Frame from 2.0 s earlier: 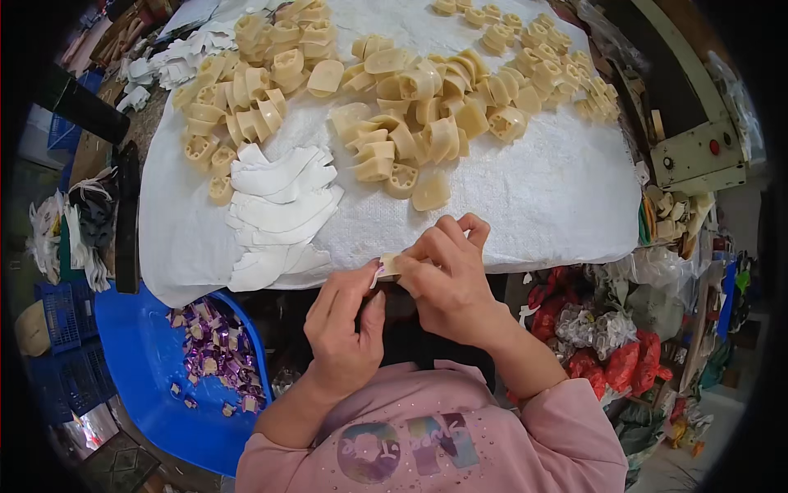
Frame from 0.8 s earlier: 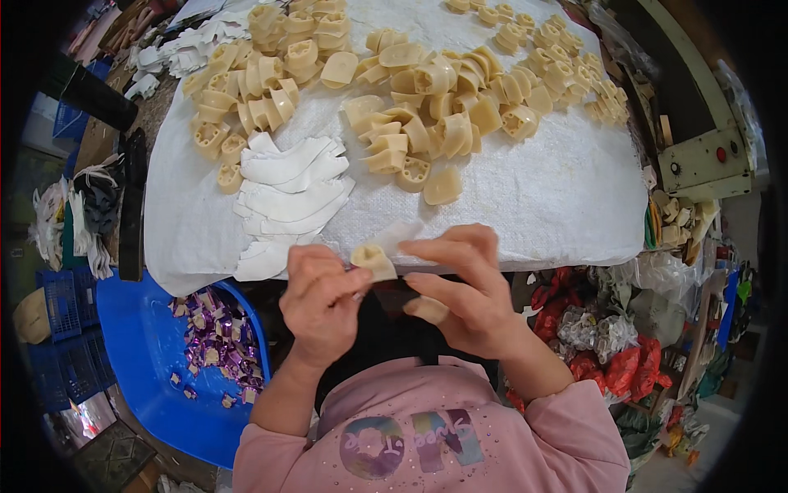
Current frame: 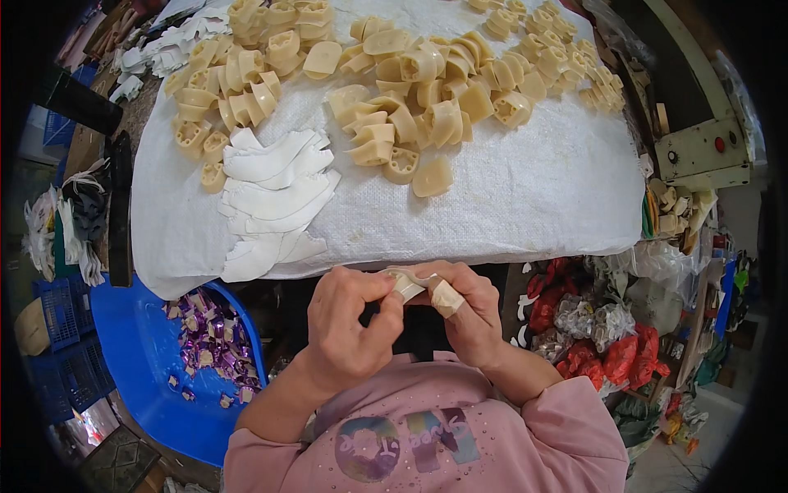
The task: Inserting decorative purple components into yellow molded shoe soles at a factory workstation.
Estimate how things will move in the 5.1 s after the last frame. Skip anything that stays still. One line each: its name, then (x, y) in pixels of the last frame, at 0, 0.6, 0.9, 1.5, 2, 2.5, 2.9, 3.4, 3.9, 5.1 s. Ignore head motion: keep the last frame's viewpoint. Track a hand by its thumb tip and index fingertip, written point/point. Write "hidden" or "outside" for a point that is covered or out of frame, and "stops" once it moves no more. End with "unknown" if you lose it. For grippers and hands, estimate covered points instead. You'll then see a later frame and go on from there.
yellow molded heel: (405, 286) (409, 300) (398, 286) (392, 264) (402, 265) (388, 282) (415, 309) (395, 286) (380, 274) (400, 285)
purple foil strip with white backing: (416, 275) (420, 314) (416, 295) (401, 283) (384, 271) (379, 260) (377, 264) (373, 269) (369, 255) (395, 265)
left hand: (393, 300)/(389, 301) (400, 302)/(384, 308) (390, 289)/(386, 290) (394, 271)/(386, 263) (400, 297)/(396, 288) (386, 284)/(384, 229) (386, 304)/(393, 231) (373, 280)/(366, 225) (290, 294)/(356, 204) (390, 293)/(390, 252)
right hand: (439, 286)/(413, 271) (414, 300)/(391, 253) (398, 276)/(382, 236) (403, 271)/(403, 254) (412, 286)/(393, 232) (391, 295)/(390, 249) (395, 274)/(387, 276) (397, 290)/(365, 253) (419, 250)/(367, 236) (417, 240)/(405, 253)

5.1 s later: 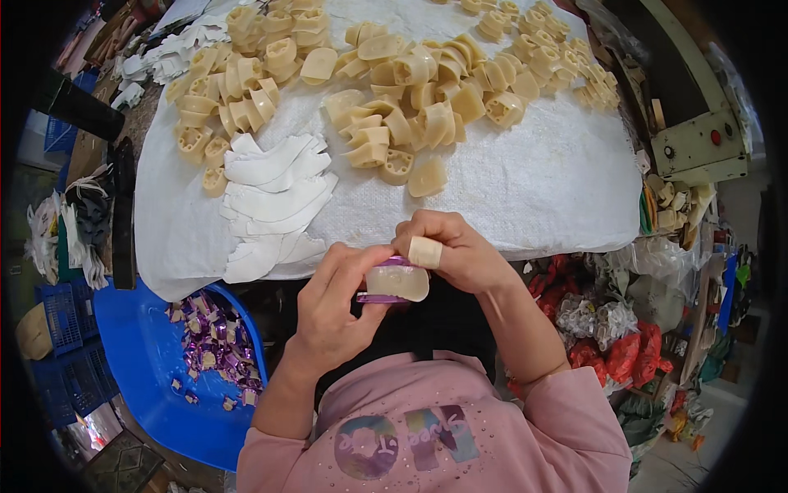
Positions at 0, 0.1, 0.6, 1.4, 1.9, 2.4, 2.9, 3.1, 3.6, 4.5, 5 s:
yellow molded heel: (396, 283) (397, 287) (400, 282) (374, 267) (370, 268) (217, 312) hidden hidden hidden hidden hidden
purple foil strip with white backing: (392, 264) (386, 270) (394, 260) (383, 243) (376, 263) (215, 303) hidden hidden hidden hidden hidden
yellow molded heel: (427, 177) (427, 177) (427, 177) (427, 177) (427, 177) (427, 177) (427, 177) (427, 177) (427, 177) (427, 177) (459, 199)
purple foil strip with white backing: (271, 163) (271, 163) (271, 163) (271, 163) (271, 163) (271, 163) (271, 163) (268, 167) (268, 149) (333, 234) (345, 237)
left hand: (387, 292)/(385, 251) (389, 295)/(391, 256) (419, 287)/(388, 260) (397, 273)/(365, 252) (376, 285)/(364, 264) (216, 320)/(204, 306) (215, 301)/(198, 281) (293, 245)/(284, 210) (322, 223)/(314, 186) (311, 235)/(333, 209) (321, 239)/(349, 214)
right hand: (411, 239)/(401, 253) (401, 266)/(404, 262) (412, 249)/(390, 253) (417, 256)/(387, 226) (377, 284)/(385, 254) (338, 209)/(317, 187) (329, 141)/(324, 146) (318, 148)/(316, 150) (301, 119)/(282, 119) (444, 189)/(457, 172) (472, 214)/(457, 185)

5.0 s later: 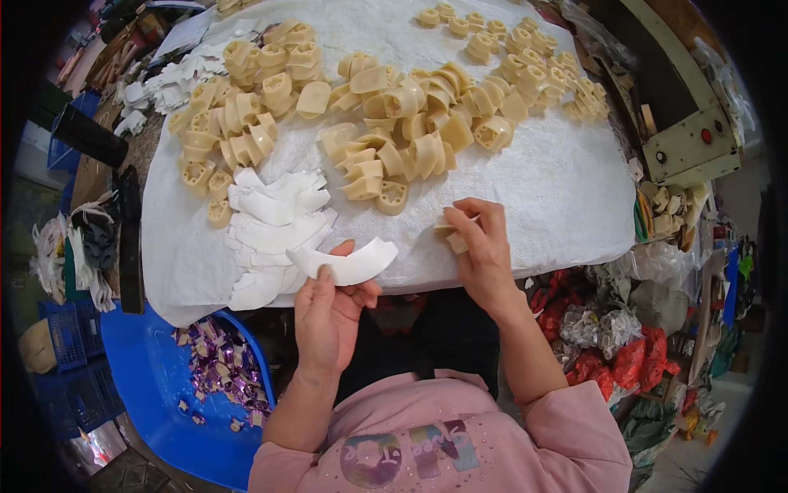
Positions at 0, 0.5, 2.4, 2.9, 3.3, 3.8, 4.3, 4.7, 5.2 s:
yellow molded heel: (451, 226) (388, 301) (392, 297) (380, 305) (349, 301) (391, 304) (375, 299) (388, 312) (385, 304)
purple foil strip with white backing: (345, 265) (349, 280) (380, 300) (373, 298) (376, 269) (399, 290) (394, 304) (409, 325) (399, 298)
left hand: (322, 268)/(348, 243) (348, 288)/(378, 260) (380, 304)/(374, 289) (387, 308)/(375, 309) (352, 310)/(348, 311) (385, 319)/(387, 321) (374, 310)/(365, 311) (386, 316)/(379, 324) (389, 308)/(378, 301)
right hand: (466, 238)/(449, 211) (405, 293)/(409, 283) (400, 307)/(396, 297) (399, 314)/(386, 298) (404, 308)/(398, 295) (429, 294)/(405, 292) (417, 287)/(397, 272) (396, 313)/(382, 275) (408, 303)/(396, 277)

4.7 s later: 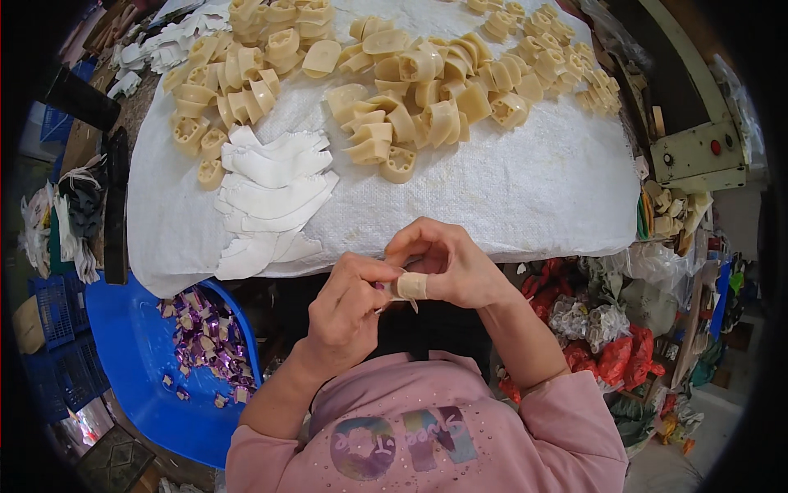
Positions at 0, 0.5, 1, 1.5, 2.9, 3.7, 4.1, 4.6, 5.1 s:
yellow molded heel: (394, 288) (396, 279) (405, 278) (408, 256) (386, 278) (390, 280) (379, 257) (390, 283) (395, 283)
purple foil strip with white backing: (412, 303) (406, 273) (388, 278) (388, 275) (363, 266) (371, 271) (376, 248) (384, 263) (394, 258)
left hand: (387, 292)/(380, 300) (392, 284)/(381, 276) (396, 277)/(385, 270) (377, 292)/(370, 237) (367, 269)/(361, 222) (395, 286)/(377, 215) (421, 323)/(354, 205) (377, 288)/(381, 246) (410, 291)/(383, 257)
right hand: (398, 289)/(385, 248) (412, 280)/(402, 250) (407, 271)/(407, 261) (408, 282)/(407, 218) (385, 284)/(362, 245) (386, 266)/(385, 258) (381, 269)/(389, 247) (404, 254)/(401, 262) (416, 253)/(397, 257)

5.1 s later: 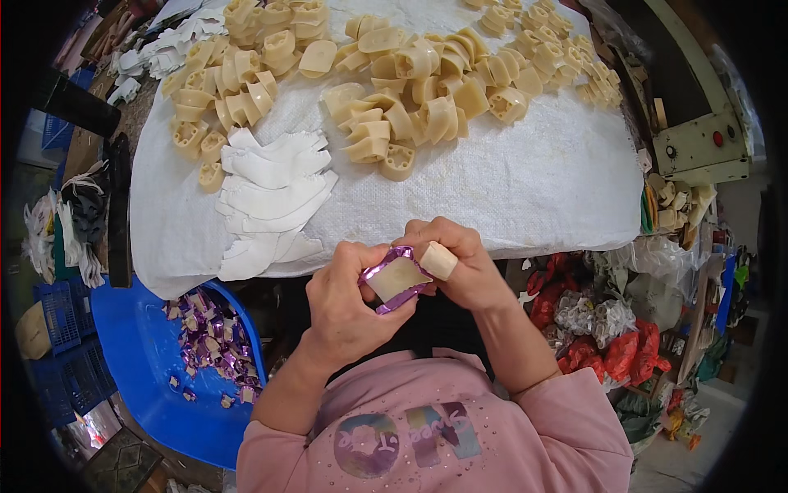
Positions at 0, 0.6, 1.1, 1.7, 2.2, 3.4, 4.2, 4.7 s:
yellow molded heel: (395, 280) (383, 262) (388, 271) (272, 287) hidden hidden hidden hidden
purple foil strip with white backing: (394, 255) (385, 235) (392, 265) (269, 274) hidden hidden hidden hidden
purple foil strip with white backing: (277, 198) (277, 198) (277, 198) (277, 198) (277, 198) (288, 165) (355, 268) (371, 242)
left hand: (411, 288)/(383, 255) (410, 258)/(371, 247) (399, 286)/(391, 265) (264, 297)/(257, 281) (189, 349)/(173, 337) (272, 210)/(267, 173) (364, 272)/(364, 236) (352, 243)/(383, 235)
right hand: (416, 250)/(397, 254) (404, 241)/(388, 228) (399, 283)/(380, 245) (334, 258)/(322, 220) (339, 164)/(312, 152) (336, 152)/(343, 140) (368, 267)/(372, 248) (457, 155)/(432, 127)

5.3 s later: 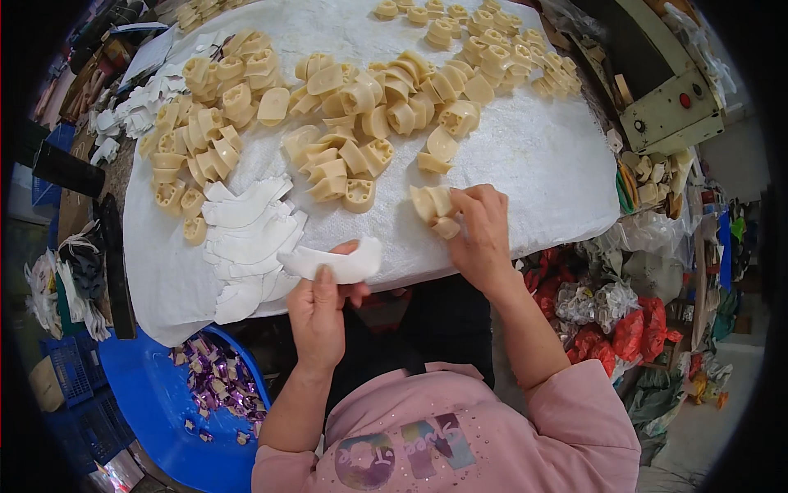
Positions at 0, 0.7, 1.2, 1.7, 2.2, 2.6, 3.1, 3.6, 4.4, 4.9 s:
purple foil strip with white backing: (332, 264) (412, 255) (326, 270) (320, 293) (314, 287) (329, 292) (346, 294) (362, 311) (366, 275) (383, 295)
yellow molded heel: (442, 200) (455, 194) (419, 283) (364, 308) (356, 291) (352, 285) (358, 280) (368, 311) (342, 313) (369, 304)
left hand: (321, 267)/(353, 249) (414, 259)/(417, 244) (303, 275)/(329, 248) (320, 303)/(349, 273) (318, 300)/(340, 268) (321, 299)/(329, 285) (345, 305)/(342, 282) (370, 303)/(357, 303) (344, 322)/(337, 323) (362, 318)/(362, 316)
right hand: (450, 223)/(446, 198) (460, 217)/(453, 182) (419, 289)/(428, 257) (374, 299)/(369, 293) (368, 283)/(363, 279) (380, 302)/(366, 293) (381, 292)/(368, 284) (384, 316)/(370, 311) (385, 298)/(372, 279) (397, 299)/(370, 291)

